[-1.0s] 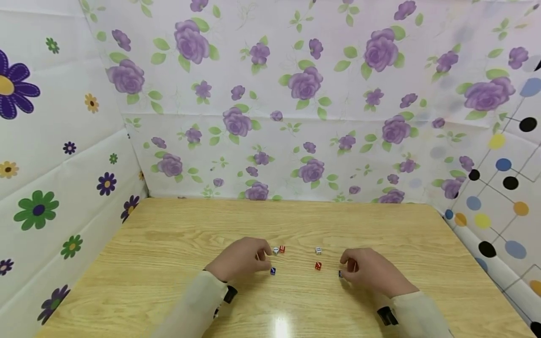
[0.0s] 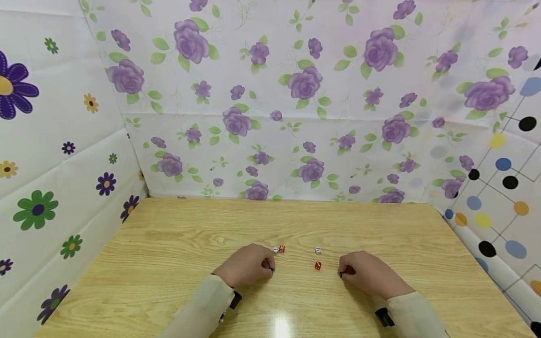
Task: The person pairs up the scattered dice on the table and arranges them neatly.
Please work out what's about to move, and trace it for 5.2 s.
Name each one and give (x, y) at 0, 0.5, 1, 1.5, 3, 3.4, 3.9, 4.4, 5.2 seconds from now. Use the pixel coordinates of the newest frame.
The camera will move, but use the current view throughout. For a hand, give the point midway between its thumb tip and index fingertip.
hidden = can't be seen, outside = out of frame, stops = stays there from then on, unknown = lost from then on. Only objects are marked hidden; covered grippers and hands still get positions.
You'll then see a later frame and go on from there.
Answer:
blue die: (273, 270) (273, 271) (275, 278) (274, 279) (277, 283) (278, 283) (281, 286) (282, 286) (286, 286)
blue die: (341, 274) (339, 277) (334, 283) (334, 282) (327, 286) (326, 287) (319, 289) stops
left hand: (268, 270) (269, 271) (271, 277) (271, 280) (272, 280) (273, 282) (277, 285) stops
right hand: (336, 274) (335, 277) (330, 281) (327, 284) (324, 284) (323, 286) (315, 287) stops

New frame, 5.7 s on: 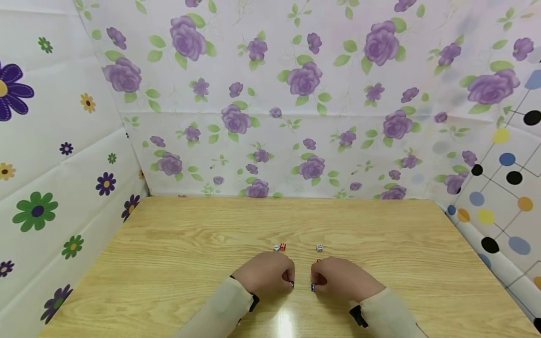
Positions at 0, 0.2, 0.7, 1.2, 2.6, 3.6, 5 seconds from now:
blue die: (292, 284) (293, 283) (294, 285) (294, 284) (299, 287) (300, 286) (301, 299)
blue die: (313, 287) (311, 286) (311, 287) (310, 286) (305, 288) (305, 286) (305, 299)
left hand: (286, 283) (288, 282) (289, 285) (289, 283) (294, 286) (294, 286) (292, 297)
right hand: (311, 285) (310, 285) (309, 286) (307, 286) (302, 287) (305, 286) (304, 298)

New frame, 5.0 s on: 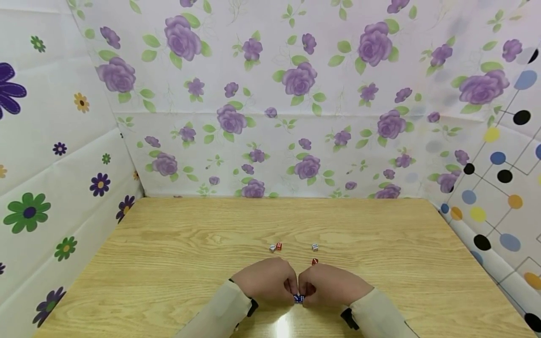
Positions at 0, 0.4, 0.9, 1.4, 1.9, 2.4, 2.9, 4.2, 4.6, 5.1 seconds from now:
red die: (279, 246) (279, 246) (279, 246) (279, 246) (279, 246) (279, 247) (279, 244) (288, 271) stops
red die: (314, 261) (314, 261) (314, 261) (314, 261) (314, 261) (314, 263) (314, 262) (308, 271) stops
left hand: (287, 296) (287, 296) (288, 298) (286, 284) (277, 240) (277, 247) (278, 243) (283, 271) stops
right hand: (300, 297) (299, 298) (301, 299) (307, 280) (316, 257) (310, 261) (310, 263) (306, 271) stops

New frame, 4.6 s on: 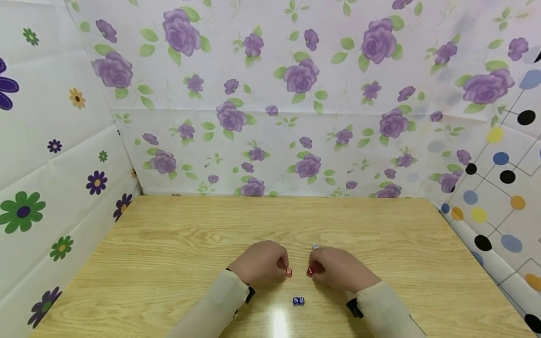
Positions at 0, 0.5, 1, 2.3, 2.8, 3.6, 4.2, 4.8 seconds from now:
left hand: (280, 268) (284, 271) (284, 271) (286, 272) (289, 274) stops

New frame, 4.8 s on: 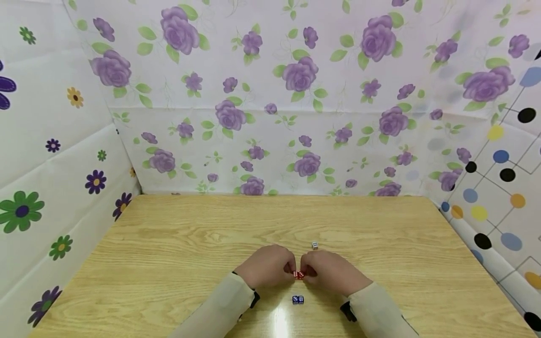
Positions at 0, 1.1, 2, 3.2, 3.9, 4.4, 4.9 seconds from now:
white die: (314, 245) (314, 245) (315, 251) (314, 252) (310, 255) stops
left hand: (290, 274) (264, 241) (265, 255) (268, 254) (269, 251) (270, 257) (269, 257)
right hand: (301, 274) (315, 249) (311, 254) (310, 254) (312, 250) (304, 256) (304, 257)

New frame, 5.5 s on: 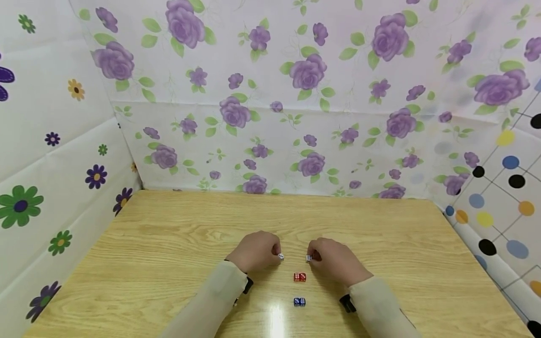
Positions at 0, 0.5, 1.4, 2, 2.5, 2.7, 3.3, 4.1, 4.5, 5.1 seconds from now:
white die: (281, 256) (282, 257) (286, 256) (289, 257) (289, 257) (290, 257) (290, 255) (292, 257) stops
left hand: (275, 257) (277, 257) (280, 257) (283, 258) (283, 257) (283, 257) (285, 256) stops

